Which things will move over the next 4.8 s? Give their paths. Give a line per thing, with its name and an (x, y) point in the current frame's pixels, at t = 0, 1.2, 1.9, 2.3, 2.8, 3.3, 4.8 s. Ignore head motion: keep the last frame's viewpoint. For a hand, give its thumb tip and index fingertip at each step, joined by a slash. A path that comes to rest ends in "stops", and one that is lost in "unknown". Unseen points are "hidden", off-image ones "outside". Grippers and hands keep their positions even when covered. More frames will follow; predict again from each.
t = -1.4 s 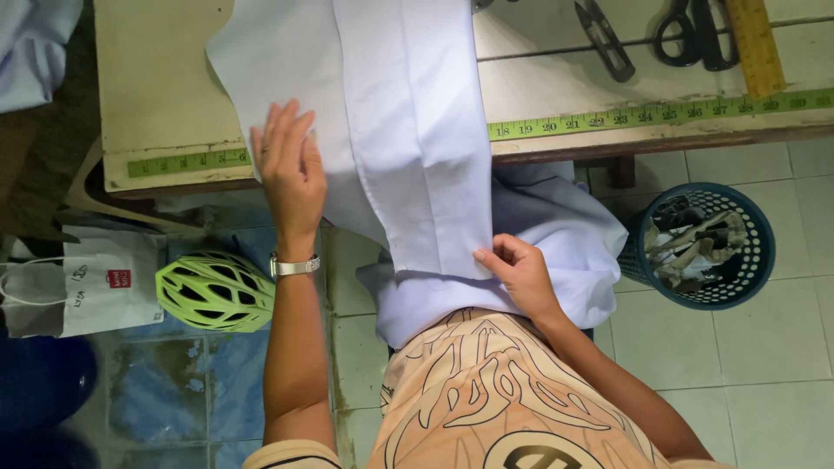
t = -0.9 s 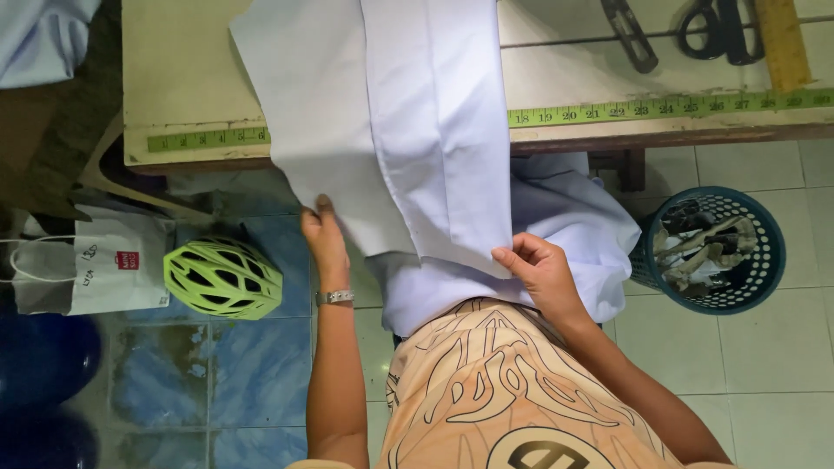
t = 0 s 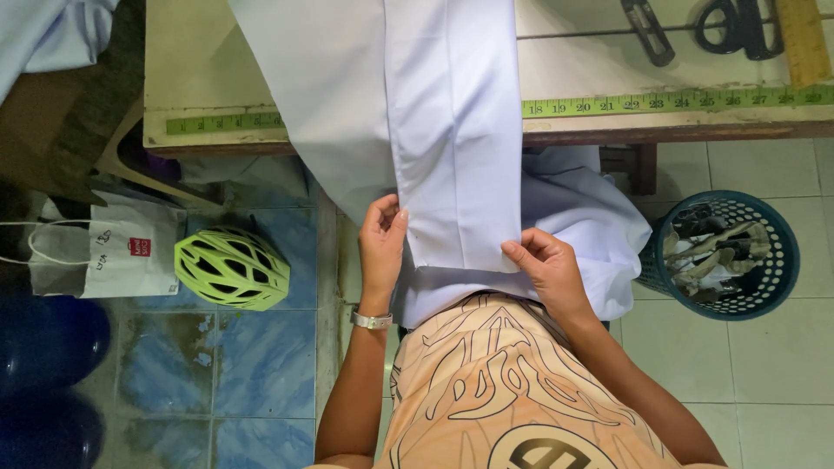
pale lavender fabric panel: (410, 98) (416, 87) (407, 57) (406, 60) (410, 26) (414, 60) outside
left hand: (404, 211)/(397, 197) (320, 172)/(302, 167) (434, 196)/(442, 196) (437, 195)/(437, 203) (367, 147)/(368, 152) (497, 229)/(501, 226) (510, 11)/outside
right hand: (505, 243)/(508, 250) (505, 241)/(507, 252) (434, 234)/(440, 241) (426, 224)/(438, 244) (505, 114)/(502, 85) (462, 227)/(464, 225) (545, 216)/(520, 202)

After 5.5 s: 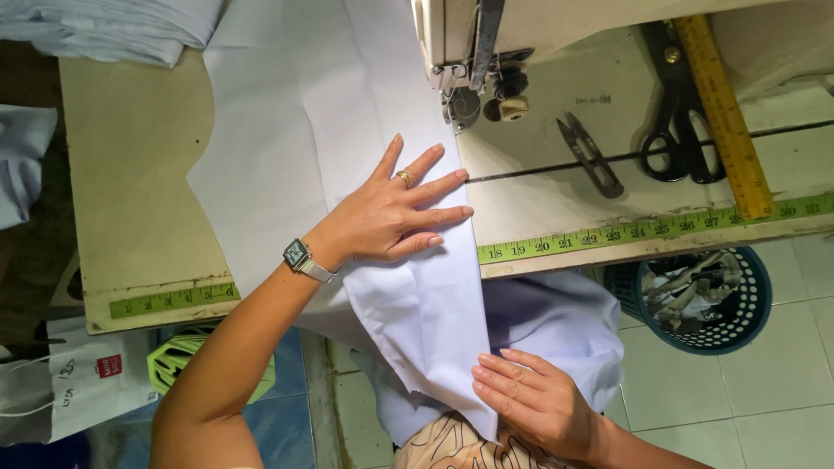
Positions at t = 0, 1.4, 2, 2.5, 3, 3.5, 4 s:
pale lavender fabric panel: (352, 163) (344, 132) (337, 94) (348, 112) (334, 119) (333, 110) (333, 103)
left hand: (441, 239)/(473, 212) (435, 170)/(463, 149) (430, 138)/(456, 117) (454, 218)/(479, 182) (448, 224)/(478, 188) (444, 194)/(472, 162) (440, 179)/(468, 154)
right hand: (495, 400)/(476, 387) (499, 325)/(481, 312) (495, 299)/(473, 282) (495, 310)/(477, 295) (491, 310)/(473, 295) (490, 290)/(472, 275) (480, 280)/(470, 271)

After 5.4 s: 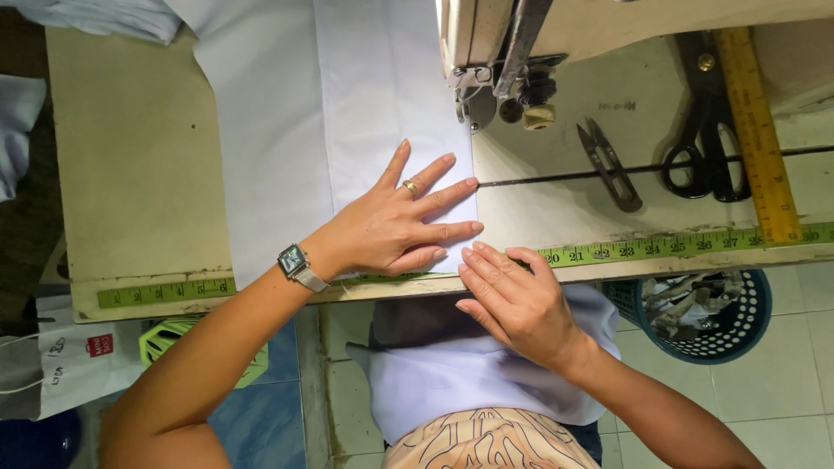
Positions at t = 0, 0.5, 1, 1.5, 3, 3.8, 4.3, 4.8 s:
pale lavender fabric panel: (339, 104) (331, 94) (330, 71) (325, 46) (322, 60) (315, 46) (317, 42) (316, 36)
left hand: (442, 252)/(484, 230) (438, 223)/(476, 201) (436, 197)/(471, 169) (433, 159)/(465, 135) (424, 168)/(453, 155) (412, 120)/(442, 113) stops
right hand: (457, 303)/(454, 267) (450, 274)/(447, 241) (449, 245)/(448, 211) (443, 210)/(452, 182) (491, 173)/(461, 153) (495, 179)/(470, 157) (833, 135)/(822, 181) (831, 129)/(830, 167)

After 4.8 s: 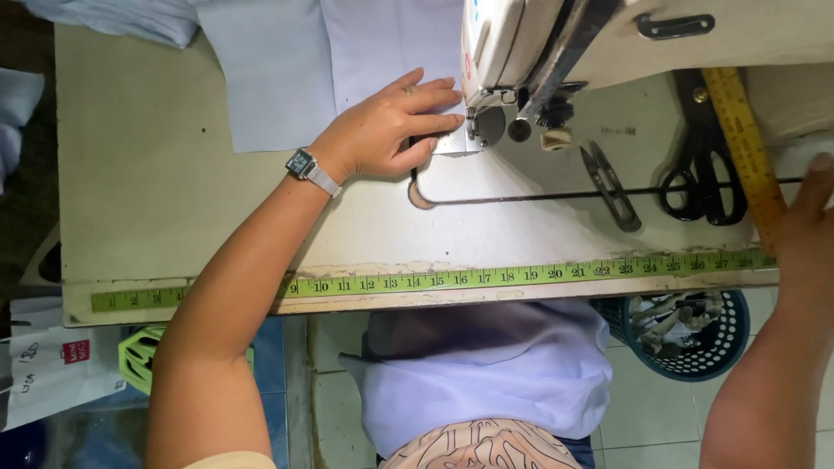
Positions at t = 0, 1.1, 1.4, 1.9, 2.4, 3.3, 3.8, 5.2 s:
pale lavender fabric panel: (339, 52) (294, 51) (294, 107) (287, 164) (285, 165) (270, 180) (270, 186) (261, 178)
small dark thread snips: (610, 189) (492, 192) (403, 180) (508, 223) (505, 228) (376, 202) (414, 188) (438, 207)
left hand: (428, 134)/(457, 126) (305, 105)/(302, 112) (343, 187)/(336, 195) (366, 307)/(351, 254) (339, 260)/(351, 241) (259, 306)/(279, 313) (1, 368)/(15, 356) (354, 197)/(358, 205)
right hand: (811, 163)/(811, 197) (472, 199)/(479, 170) (400, 189)/(393, 172) (484, 226)/(494, 200) (478, 234)/(489, 206) (347, 219)/(359, 219) (409, 204)/(399, 201) (414, 220)/(422, 194)

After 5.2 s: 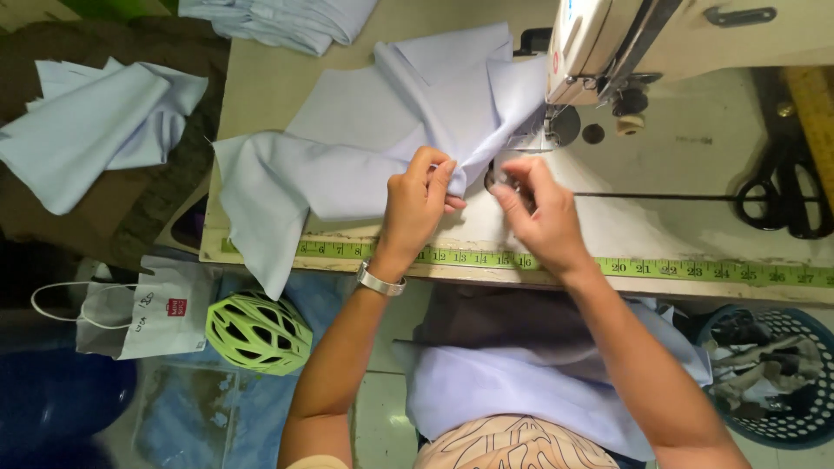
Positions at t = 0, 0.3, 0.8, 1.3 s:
small dark thread snips: (515, 186) (486, 199) (629, 194) (672, 203)
left hand: (450, 163)/(450, 172) (443, 171)/(444, 174) (521, 233)/(519, 237) (557, 137)/(547, 102)
right hand: (496, 187)/(505, 168) (465, 205)/(478, 187) (603, 200)/(625, 162) (795, 372)/(791, 362)

